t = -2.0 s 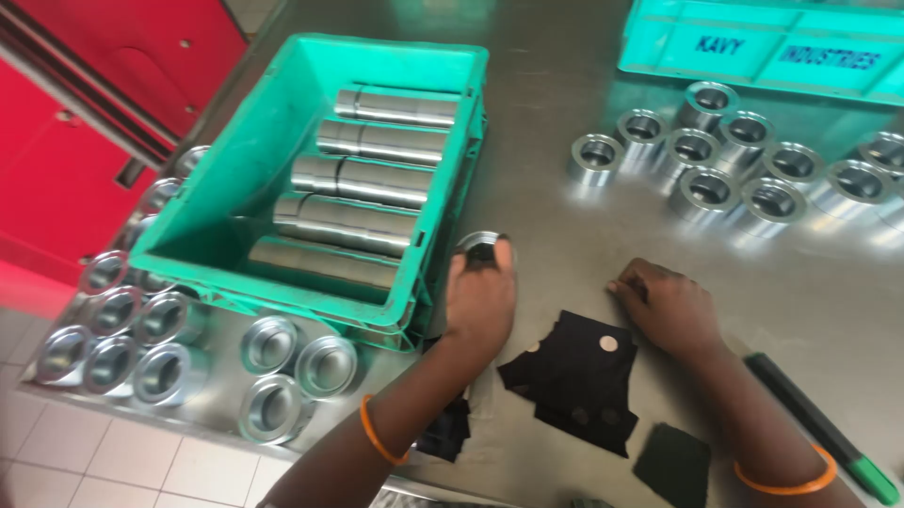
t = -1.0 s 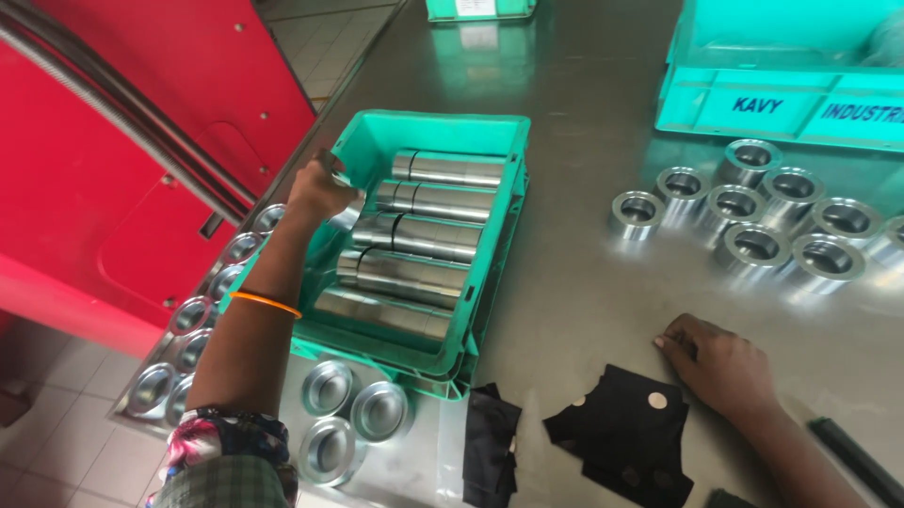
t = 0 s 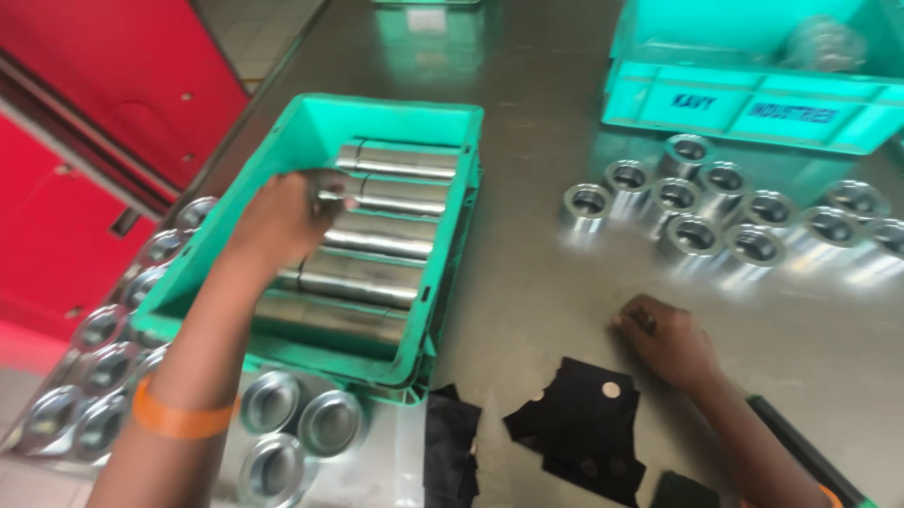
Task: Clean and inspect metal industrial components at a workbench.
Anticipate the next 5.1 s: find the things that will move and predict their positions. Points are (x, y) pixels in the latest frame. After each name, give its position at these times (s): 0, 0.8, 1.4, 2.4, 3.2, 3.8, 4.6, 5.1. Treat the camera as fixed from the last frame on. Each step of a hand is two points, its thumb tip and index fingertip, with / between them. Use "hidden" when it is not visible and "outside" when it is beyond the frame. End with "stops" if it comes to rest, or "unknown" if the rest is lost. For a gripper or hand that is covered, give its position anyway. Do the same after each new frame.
shiny steel ring: (585, 206) (603, 319) (614, 348) (622, 350) (566, 332) (557, 359) (488, 306) (506, 302)
shiny steel ring: (689, 241) (689, 241) (689, 241) (689, 241) (689, 241) (689, 241) (662, 250) (586, 350)
left hand: (349, 204)/(344, 185) (553, 307)/(565, 303) (614, 392)/(609, 366) (621, 407)/(621, 371) (523, 315)/(566, 327) (523, 307)/(577, 315) (503, 345)/(526, 302) (595, 392)/(589, 376)
right hand: (620, 322)/(629, 316) (604, 313)/(598, 289) (610, 350)/(601, 313) (610, 366)/(597, 331) (590, 355)/(583, 327) (545, 427)/(547, 357) (656, 270)/(672, 248) (586, 349)/(576, 312)

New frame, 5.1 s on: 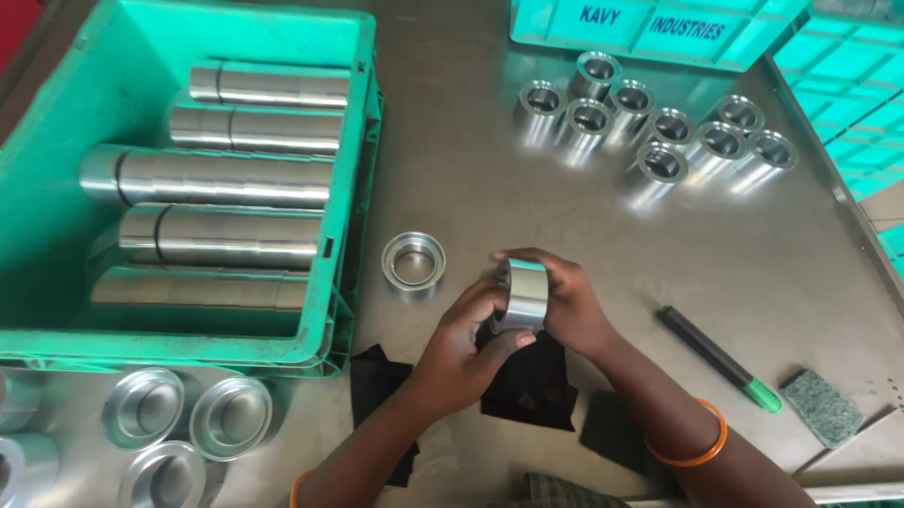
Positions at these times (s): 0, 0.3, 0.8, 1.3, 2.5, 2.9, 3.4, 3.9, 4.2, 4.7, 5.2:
shiny steel ring: (523, 295) (535, 290) (547, 290) (540, 292) (440, 284) (422, 257) (411, 220) (417, 213) stops
shiny steel ring: (660, 168) (660, 168) (660, 168) (660, 168) (660, 168) (660, 171) (629, 203) (537, 294) (556, 285) stops
left hand: (529, 335)/(521, 319) (537, 344)/(532, 310) (547, 350)/(542, 315) (546, 350)/(536, 312) (477, 295)/(421, 223) (470, 291)/(447, 224) (426, 267)/(437, 206) (517, 299)/(529, 294) (552, 346)/(544, 314) (559, 356)/(552, 316) (555, 345)/(548, 318)
right hand: (514, 289)/(502, 251) (530, 288)/(513, 249) (531, 313)/(514, 265) (524, 316)/(507, 275) (506, 342)/(486, 332) (615, 214)/(653, 171) (600, 218)/(615, 197) (544, 285)/(522, 237) (535, 294)/(514, 255) (535, 292)/(532, 250) (533, 303)/(518, 264)

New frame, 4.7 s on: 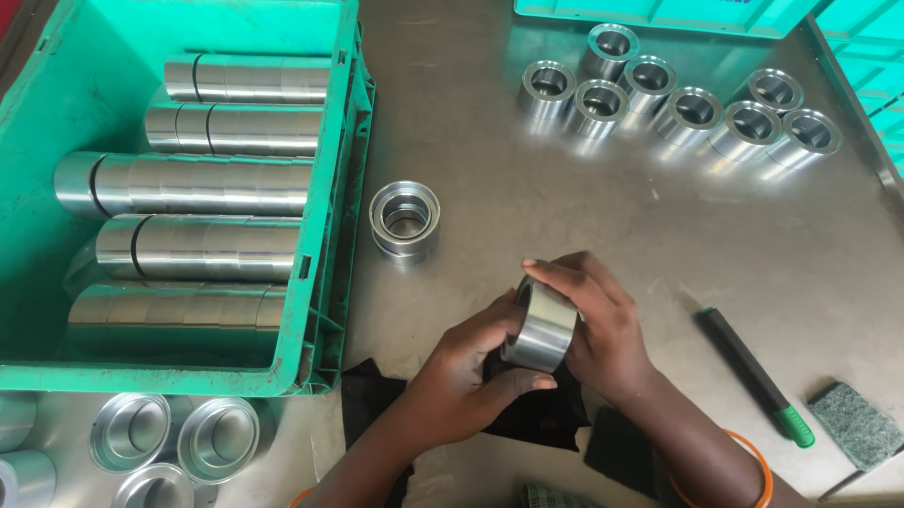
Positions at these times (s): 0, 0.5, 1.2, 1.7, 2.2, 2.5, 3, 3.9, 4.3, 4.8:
shiny steel ring: (541, 326) (545, 315) (485, 286) (461, 302) (453, 326) (456, 323) (422, 293) (432, 288) stops
shiny steel ring: (547, 86) (547, 86) (547, 86) (547, 86) (547, 86) (547, 86) (544, 102) (608, 216) (529, 316) (552, 321)
shiny steel ring: (610, 48) (610, 48) (610, 48) (610, 48) (610, 48) (610, 48) (604, 61) (624, 152) stops
shiny steel ring: (599, 106) (599, 106) (599, 106) (599, 106) (599, 106) (599, 106) (592, 123) (677, 262) (686, 247) (686, 247)
shiny steel ring: (648, 80) (648, 80) (648, 80) (648, 80) (648, 80) (648, 80) (647, 97) (667, 201) (678, 186) (678, 186)
shiny steel ring: (692, 113) (692, 113) (692, 113) (692, 113) (692, 113) (692, 113) (687, 130) (739, 216) stops
left hand: (553, 389)/(546, 342) (550, 375)/(542, 343) (434, 270)/(485, 271) (382, 264)/(450, 228) (445, 327)/(429, 209) (487, 350)/(483, 284) (454, 322)/(477, 296) (508, 354)/(510, 317) (487, 297)/(517, 298) (560, 380)/(552, 332)
right hand: (533, 308)/(529, 261) (530, 319)/(514, 276) (516, 306)/(500, 276) (504, 371)/(489, 337) (509, 435)/(477, 394) (574, 200)/(567, 197) (553, 90)/(602, 58) (581, 242)/(576, 188) (543, 293)/(523, 261) (549, 290)/(538, 254)

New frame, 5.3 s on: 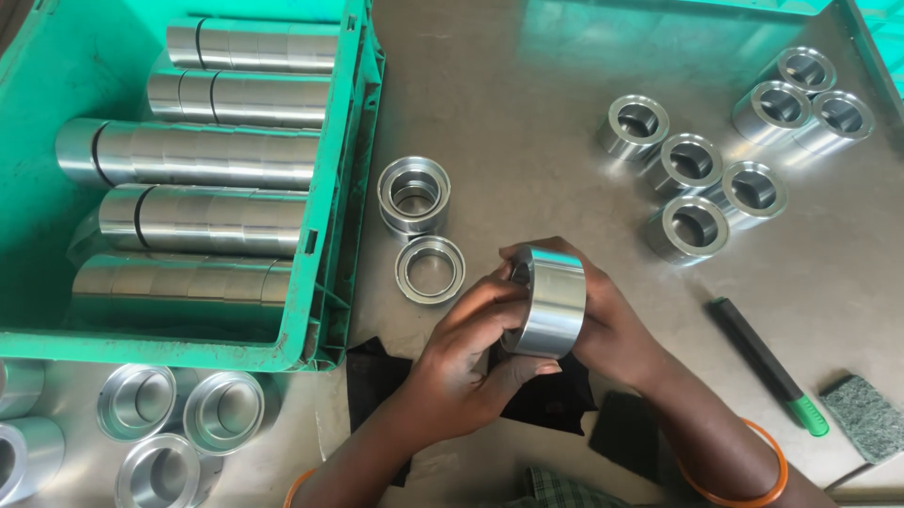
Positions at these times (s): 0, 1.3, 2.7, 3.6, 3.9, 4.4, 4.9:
shiny steel ring: (547, 302) (516, 335) (466, 400) (482, 346) (473, 355) (532, 367) (506, 375)
dark green scouring pad: (627, 432) (627, 432) (627, 432) (627, 432) (627, 432) (647, 415) hidden
left hand: (556, 374)/(544, 319) (549, 374)/(541, 325) (524, 387)/(525, 348) (536, 383)/(529, 328) (552, 382)/(545, 344) (578, 394)/(573, 370) (565, 386)/(564, 342)
right hand: (530, 314)/(511, 267) (523, 313)/(524, 250) (508, 330)/(499, 286) (525, 321)/(500, 274) (592, 316)/(581, 295) (654, 337)/(633, 339) (473, 337)/(449, 309)

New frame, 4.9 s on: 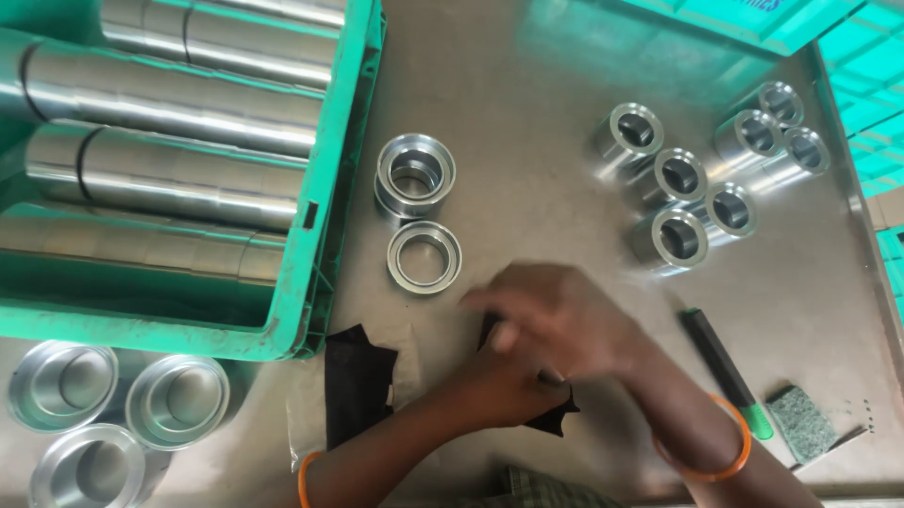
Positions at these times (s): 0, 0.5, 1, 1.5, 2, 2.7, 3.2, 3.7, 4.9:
shiny steel ring: (544, 370) (543, 365) (542, 360) (552, 352) (562, 352) (561, 348) (561, 353) (530, 287) (574, 302)
dark green scouring pad: hidden hidden hidden (551, 301) (560, 304) hidden hidden hidden (628, 289)
left hand: (561, 382)/(559, 338) (549, 383)/(556, 354) (550, 389)/(558, 355) (542, 387)/(546, 346) (557, 388)/(564, 335) (560, 387)/(566, 344) (558, 392)/(564, 337) (558, 354)/(561, 300) (579, 360)/(574, 319)
right hand: (493, 329)/(462, 298) (468, 359)/(439, 297) (524, 325)/(479, 287) (548, 278)/(504, 265) (549, 263)/(504, 255) (527, 277)/(485, 261) (540, 258)/(510, 253) (568, 263)/(522, 251) (548, 308)/(544, 269)

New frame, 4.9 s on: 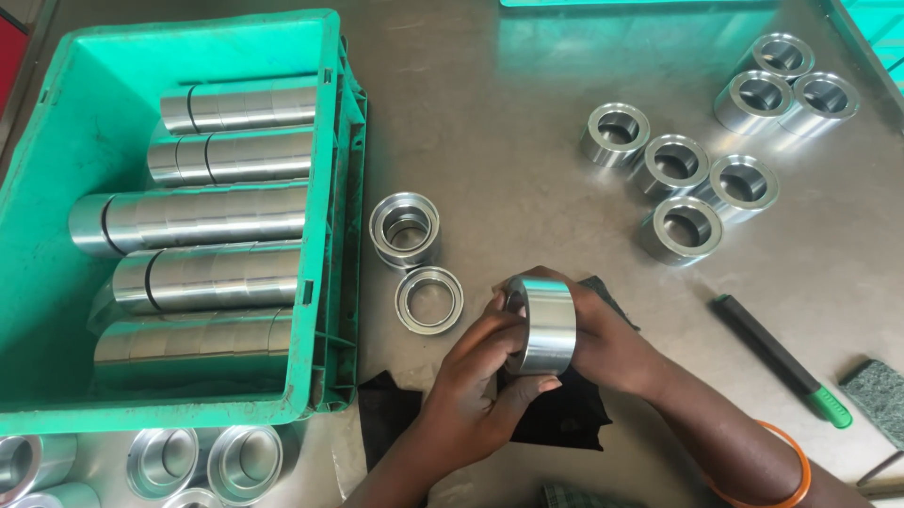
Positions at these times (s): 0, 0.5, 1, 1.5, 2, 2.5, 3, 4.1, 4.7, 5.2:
shiny steel ring: (405, 244) (405, 244) (405, 244) (405, 244) (405, 244) (405, 244) (405, 244) (394, 236) (88, 101) (121, 172)
shiny steel ring: (404, 224) (404, 224) (404, 224) (404, 224) (404, 224) (404, 224) (404, 224) (391, 213) (75, 65) (122, 149)
shiny steel ring: (428, 301) (428, 301) (428, 301) (428, 301) (429, 344) outside (95, 320) outside stops
shiny steel ring: (542, 326) (472, 304) (452, 360) (427, 354) (409, 361) outside (45, 337) outside hidden hidden
left hand: (552, 383)/(541, 344) (418, 289)/(471, 280) (402, 289)/(486, 276) (485, 346)/(453, 275) (461, 342)/(462, 299) outside/(187, 441) (118, 278)/(78, 265) (406, 277)/(422, 210) (135, 109)/(78, 48) (135, 157)/(108, 126)
right hand: (525, 334)/(509, 299) (506, 321)/(490, 273) (503, 380)/(482, 317) (503, 341)/(498, 329) (488, 311)/(435, 271) (419, 324)/(400, 301) (424, 337)/(394, 281) (562, 285)/(555, 251) (555, 302)/(544, 264) (556, 294)/(552, 260)

